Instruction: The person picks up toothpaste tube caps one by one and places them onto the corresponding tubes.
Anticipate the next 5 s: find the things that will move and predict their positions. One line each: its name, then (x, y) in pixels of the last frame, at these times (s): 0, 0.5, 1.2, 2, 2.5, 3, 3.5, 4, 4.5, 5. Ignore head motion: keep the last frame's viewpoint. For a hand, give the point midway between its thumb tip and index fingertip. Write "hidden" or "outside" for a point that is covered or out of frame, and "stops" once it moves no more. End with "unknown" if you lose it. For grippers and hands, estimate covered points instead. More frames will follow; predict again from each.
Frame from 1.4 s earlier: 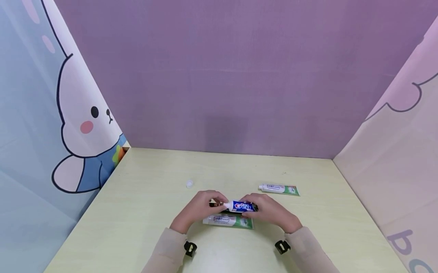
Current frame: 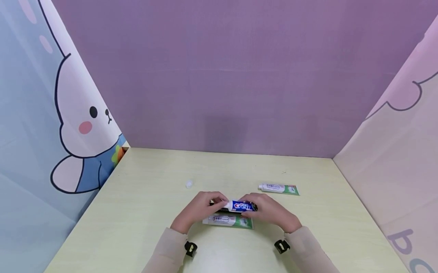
blue Crest toothpaste tube: (244, 206) (243, 206) (241, 206) (237, 203) (237, 199) (233, 194) (229, 194) stops
white Crest toothpaste cap: (227, 205) (226, 205) (223, 206) (217, 199) (212, 193) (210, 191) (207, 191) (207, 193) stops
left hand: (227, 204) (226, 204) (233, 208) (226, 200) (220, 195) (217, 192) (214, 191) stops
right hand: (239, 210) (238, 210) (237, 211) (240, 210) (247, 205) (242, 199) (239, 198) stops

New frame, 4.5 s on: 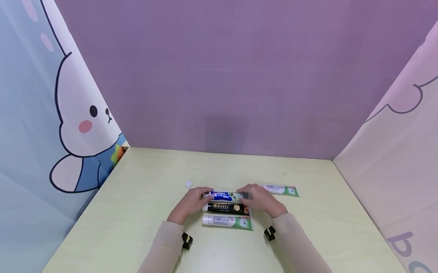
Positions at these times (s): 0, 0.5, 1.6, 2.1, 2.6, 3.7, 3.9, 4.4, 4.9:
small white and green toothpaste tube: (279, 190) (279, 190) (279, 190) (273, 189) (275, 190) (274, 191) (273, 192) (270, 194) (268, 195)
left hand: (212, 194) (212, 195) (209, 191) (204, 191) (201, 190) (198, 188) (195, 187) (187, 184) (188, 184)
right hand: (236, 197) (236, 197) (253, 188) (270, 188) (273, 191) (272, 194) (271, 195) (268, 196) (265, 198)

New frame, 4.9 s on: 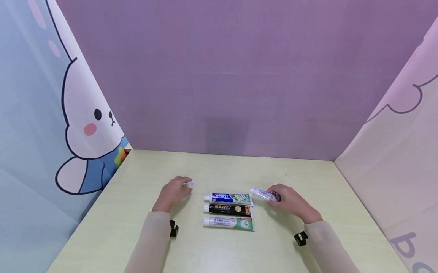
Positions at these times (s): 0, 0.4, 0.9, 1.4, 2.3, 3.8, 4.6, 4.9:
small white and green toothpaste tube: (267, 195) (265, 196) (264, 196) (264, 197) (263, 198) (255, 200) (248, 200) (246, 200)
small white toothpaste cap: (190, 184) (190, 185) (190, 185) (190, 185) (194, 184) (210, 187) (224, 193) (227, 196)
left hand: (190, 185) (190, 186) (191, 186) (191, 186) (195, 184) (211, 189) (225, 194) (228, 198)
right hand: (266, 199) (265, 200) (264, 200) (264, 201) (264, 202) (255, 204) (249, 205) (247, 205)

